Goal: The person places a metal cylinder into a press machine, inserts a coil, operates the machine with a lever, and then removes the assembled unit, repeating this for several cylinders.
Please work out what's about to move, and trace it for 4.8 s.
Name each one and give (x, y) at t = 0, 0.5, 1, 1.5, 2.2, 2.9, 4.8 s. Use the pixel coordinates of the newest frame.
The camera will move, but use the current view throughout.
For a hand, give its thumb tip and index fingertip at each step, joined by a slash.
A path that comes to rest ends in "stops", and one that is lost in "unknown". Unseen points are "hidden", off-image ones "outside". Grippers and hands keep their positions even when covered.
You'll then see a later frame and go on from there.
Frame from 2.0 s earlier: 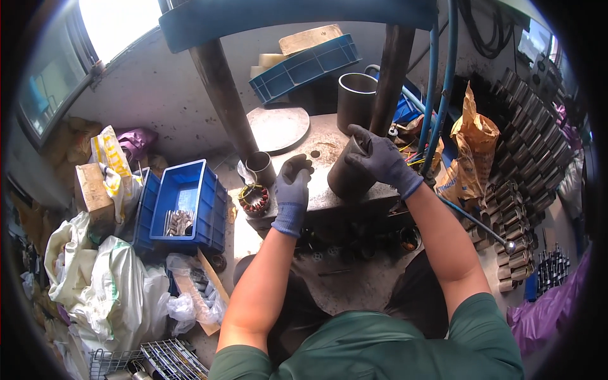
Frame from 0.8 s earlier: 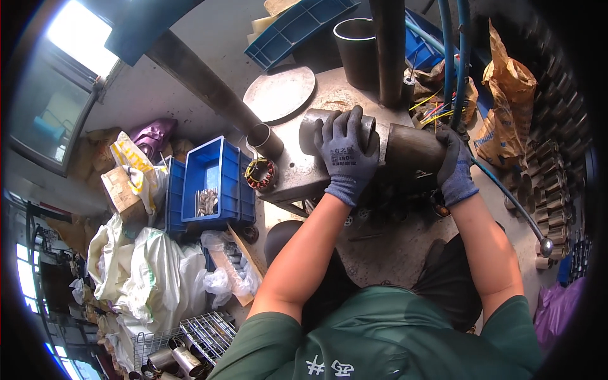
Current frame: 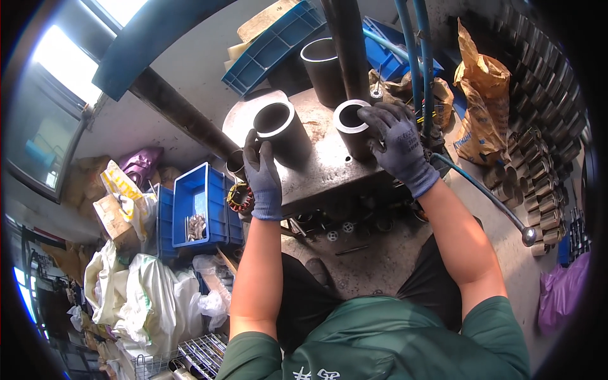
copper-wound stator coil: (240, 199) (242, 197) (268, 182) (347, 201) (464, 212) (468, 337) hidden
left hand: (264, 141)/(256, 129) (253, 205)/(234, 196) (268, 194)/(265, 188) (335, 213)/(337, 200) (374, 243)/(386, 224) (338, 244)/(355, 236) (213, 270)/(205, 257)
right hand: (373, 137)/(361, 110) (401, 147)/(395, 141) (397, 199)/(395, 193) (397, 213)/(388, 202) (465, 215)/(471, 202) (458, 329)/(458, 335) (481, 240)/(478, 240)

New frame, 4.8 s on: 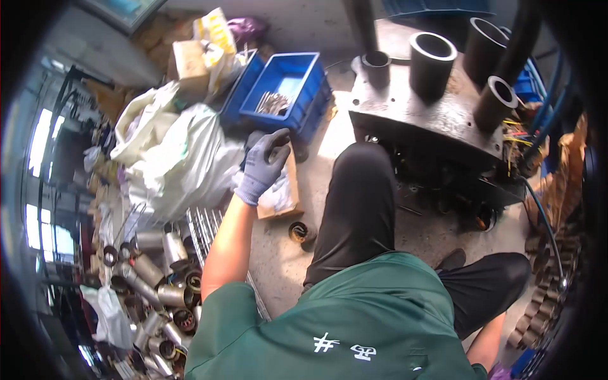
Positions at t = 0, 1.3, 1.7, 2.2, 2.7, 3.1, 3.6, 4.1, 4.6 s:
shiny cylindrical motor housing: (302, 234) (300, 230) (280, 125) (443, 124) (476, 185) (485, 198) (484, 200) (493, 181) (469, 48)
copper-wound stator coil: hidden hidden hidden hidden (475, 179) (482, 189) (482, 195) (471, 181) hidden
left hand: (287, 149)/(286, 132) (305, 234)/(282, 224) (241, 138)/(263, 120) (396, 91)/(437, 98) (474, 212)/(476, 128) (476, 212)/(480, 137) (474, 202)/(483, 134) (440, 126)/(452, 131) (488, 204)/(496, 187)
right hand: (496, 282)/(494, 281) (474, 208)/(467, 183) (478, 196)/(474, 169) (481, 196)/(514, 139) (502, 174)/(483, 160) (507, 180)/(484, 164) (520, 182)/(499, 162) (534, 168)/(517, 143) (489, 34)/(495, 21)

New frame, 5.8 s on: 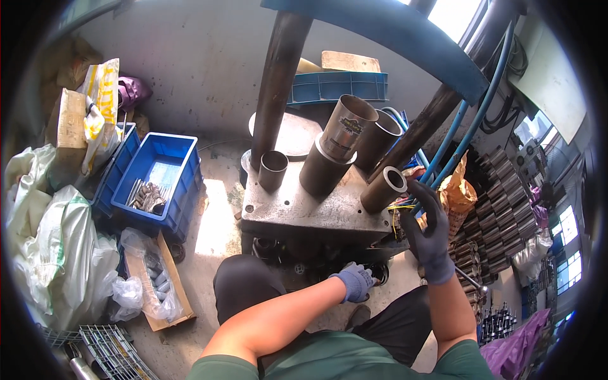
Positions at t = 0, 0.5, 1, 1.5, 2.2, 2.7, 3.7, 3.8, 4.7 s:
thick-walled steel pressing tube: (383, 190) (383, 190) (377, 184) (365, 225) (354, 75) (338, 89) (383, 97) (383, 97) (359, 95)
small thin steel tube: (273, 170) (273, 170) (273, 170) (273, 170) (273, 170) (273, 170) (332, 87) (354, 65) (360, 56)
blue press lever with ball knob: (465, 275) (454, 256) (466, 230) (482, 236) hidden hidden (480, 246) (478, 247) (438, 275)
left hand: (367, 298)/(371, 283) (369, 274)/(371, 252) (382, 200)/(361, 161) (359, 220)/(351, 203) (362, 77)/(336, 45) (348, 101)/(323, 70) (356, 101)/(331, 64) (377, 80)/(352, 45) (382, 81)/(342, 61)
right hand: (405, 214)/(414, 186) (485, 269)/(489, 260) (499, 216)/(490, 218) (498, 212)/(496, 207) (500, 217)/(502, 211) (500, 214)/(501, 208) (488, 228)/(494, 214) (484, 233)/(487, 222) (426, 323)/(432, 320)

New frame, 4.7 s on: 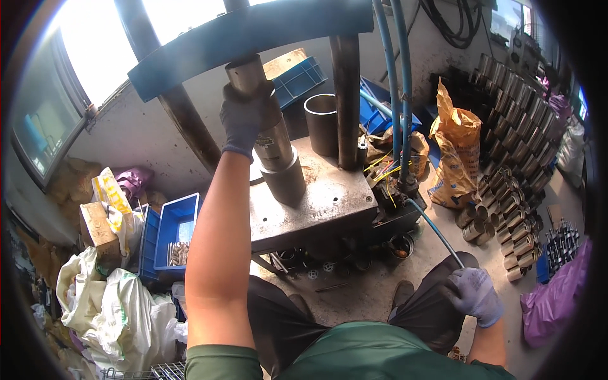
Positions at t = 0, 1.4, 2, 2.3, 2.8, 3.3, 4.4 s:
small thin steel tube: (246, 76) (236, 89) (245, 98) (248, 103) (257, 106) (277, 100) (229, 201)
blue press lever with ball knob: (439, 236) (447, 237) (448, 238) (444, 234) (442, 191) (433, 166) (440, 213)
left hand: (272, 84)/(239, 88) (255, 103)/(238, 97) (259, 109)/(239, 103) (265, 110)/(237, 108) (273, 114)/(244, 109) (286, 113)/(258, 85) (241, 199)/(223, 190)
right hand: (441, 293)/(449, 287) (438, 293)/(446, 287) (437, 293)/(446, 288) (440, 296)/(451, 290) (461, 165)/(467, 148) (439, 102)/(443, 90) (477, 224)/(476, 199)

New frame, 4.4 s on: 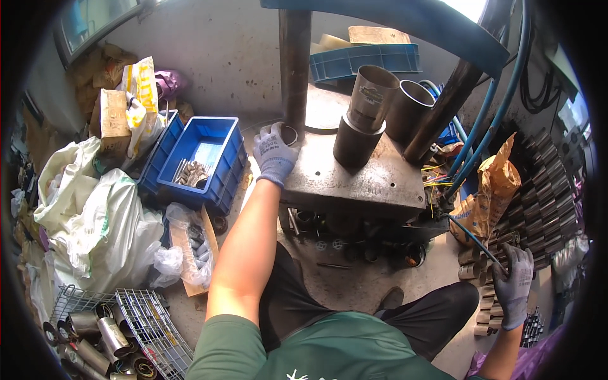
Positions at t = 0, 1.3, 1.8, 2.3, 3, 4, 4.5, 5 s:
shiny cylindrical motor housing: (371, 97) (389, 94) (426, 183) (418, 207) (408, 200) (390, 193) (408, 217) (409, 254)
left hand: (297, 143)/(281, 125) (367, 140)/(355, 127) (412, 206)/(401, 175) (421, 232)/(408, 182) (396, 185)/(399, 194) (364, 165)/(407, 182) (410, 227)/(409, 180) (398, 260)/(417, 232)
right hand: (500, 266)/(509, 245) (416, 80)/(408, 73) (429, 212)/(423, 187) (437, 226)/(426, 202) (402, 235)/(434, 204) (433, 232)/(450, 204) (450, 230)/(440, 213) (427, 259)/(422, 245)

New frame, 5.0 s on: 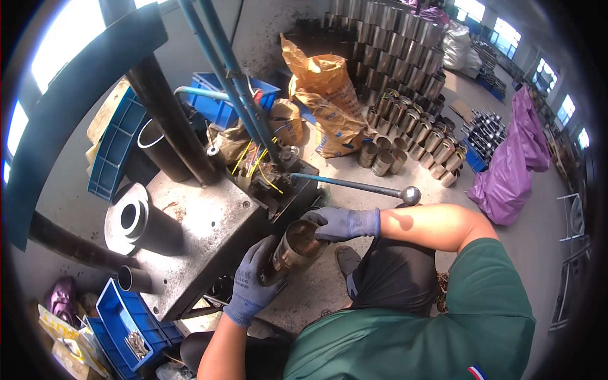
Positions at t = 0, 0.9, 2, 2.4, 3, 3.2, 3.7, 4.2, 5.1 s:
wide dark steel sleeve: (155, 229) (155, 229) (155, 229) (154, 239) (169, 224) (191, 204) (210, 200) (214, 201) (203, 204)
thick-walled steel pressing tube: (133, 218) (133, 218) (133, 218) (133, 219) (164, 201) hidden hidden hidden (273, 179)
shiny cylindrical motor housing: (296, 249) (371, 201) hidden hidden hidden hidden hidden hidden hidden
copper-wound stator coil: hidden hidden hidden hidden hidden hidden (170, 217) (169, 226) (162, 285)
left hand: (285, 273)/(271, 238) (279, 295)/(272, 276) (260, 268)/(246, 239) (117, 268)/(134, 243) (118, 269)/(132, 244) (120, 262)/(137, 235) (149, 221)/(148, 215) (162, 219)/(156, 216) (236, 204)/(215, 182)
right hand: (316, 236)/(301, 226) (375, 203)/(373, 202) (336, 222)/(322, 211) (157, 234)/(133, 210) (170, 239)/(137, 209) (201, 221)/(184, 177) (217, 197)/(215, 168) (223, 187)/(230, 168) (281, 158)/(273, 162)

